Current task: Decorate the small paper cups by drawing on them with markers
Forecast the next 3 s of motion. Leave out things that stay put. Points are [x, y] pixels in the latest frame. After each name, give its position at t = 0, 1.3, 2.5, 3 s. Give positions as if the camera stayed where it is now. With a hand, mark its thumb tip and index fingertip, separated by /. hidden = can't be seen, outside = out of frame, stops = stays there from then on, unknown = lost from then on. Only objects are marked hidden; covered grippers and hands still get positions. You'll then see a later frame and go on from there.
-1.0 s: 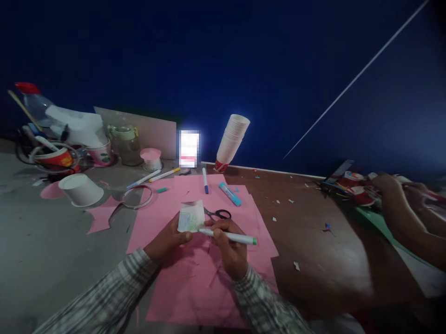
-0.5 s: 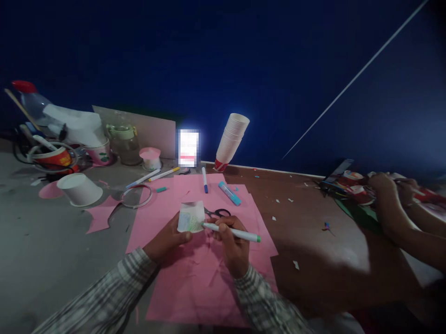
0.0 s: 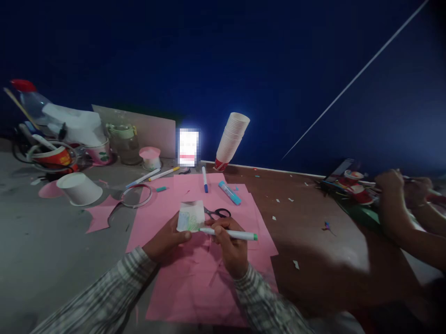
small white paper cup with green drawings: [191, 217] [191, 217] [193, 219] [205, 210]
white marker with green end: [229, 234] [232, 232] [228, 224] [231, 218]
left hand: [193, 233]/[199, 215] [191, 234]/[200, 216] [189, 235]/[203, 215] [198, 220]/[204, 204]
right hand: [217, 224]/[211, 230] [221, 222]/[215, 230] [217, 215]/[215, 205] [218, 212]/[218, 201]

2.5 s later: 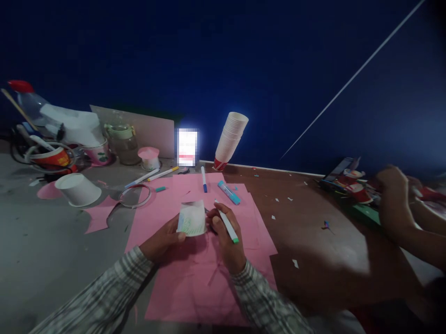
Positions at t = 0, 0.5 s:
small white paper cup with green drawings: [192, 219] [204, 210]
left hand: [188, 236]/[202, 215] [196, 220]/[203, 204]

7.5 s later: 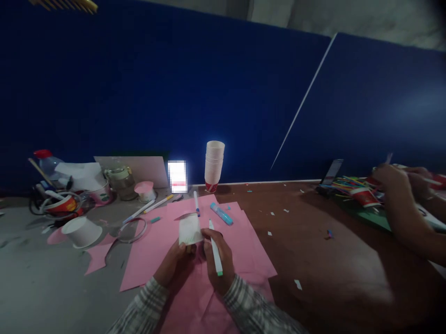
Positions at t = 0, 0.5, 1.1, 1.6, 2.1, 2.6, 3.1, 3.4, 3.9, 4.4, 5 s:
white marker with green end: [215, 250] [218, 248] [227, 248] [223, 247] [224, 245] [222, 246] [225, 242] stops
left hand: [186, 239]/[192, 244] [183, 239]/[192, 240] [186, 240]/[193, 247] [190, 240]/[194, 249] [190, 241]/[192, 243] [191, 241]/[192, 242] [192, 242]/[194, 238] [195, 245]/[200, 234] [194, 244]/[200, 239] [191, 240]/[190, 246] [192, 240]/[193, 245]
right hand: [207, 242]/[202, 231] [209, 242]/[203, 230] [217, 242]/[205, 241] [214, 239]/[203, 241] [216, 236]/[206, 241] [212, 238]/[203, 243] [218, 233]/[208, 238] [219, 233]/[210, 235] [220, 233]/[210, 236] stops

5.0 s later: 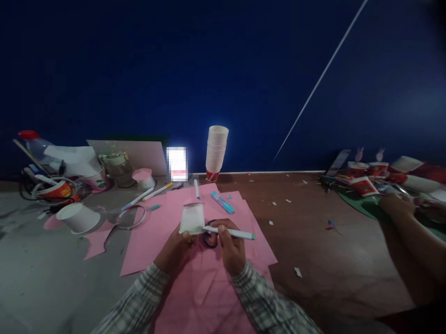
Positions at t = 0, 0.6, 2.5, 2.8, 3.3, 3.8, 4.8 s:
left hand: [194, 229]/[194, 233] [193, 230]/[197, 227] [194, 232]/[198, 231] [194, 233]/[195, 232] [194, 233]/[197, 231] [195, 233]/[199, 227] [193, 231]/[200, 226]
right hand: [222, 224]/[212, 228] [223, 221]/[218, 211] [214, 228]/[206, 226] [213, 229]/[207, 226] [215, 227]/[207, 227] stops

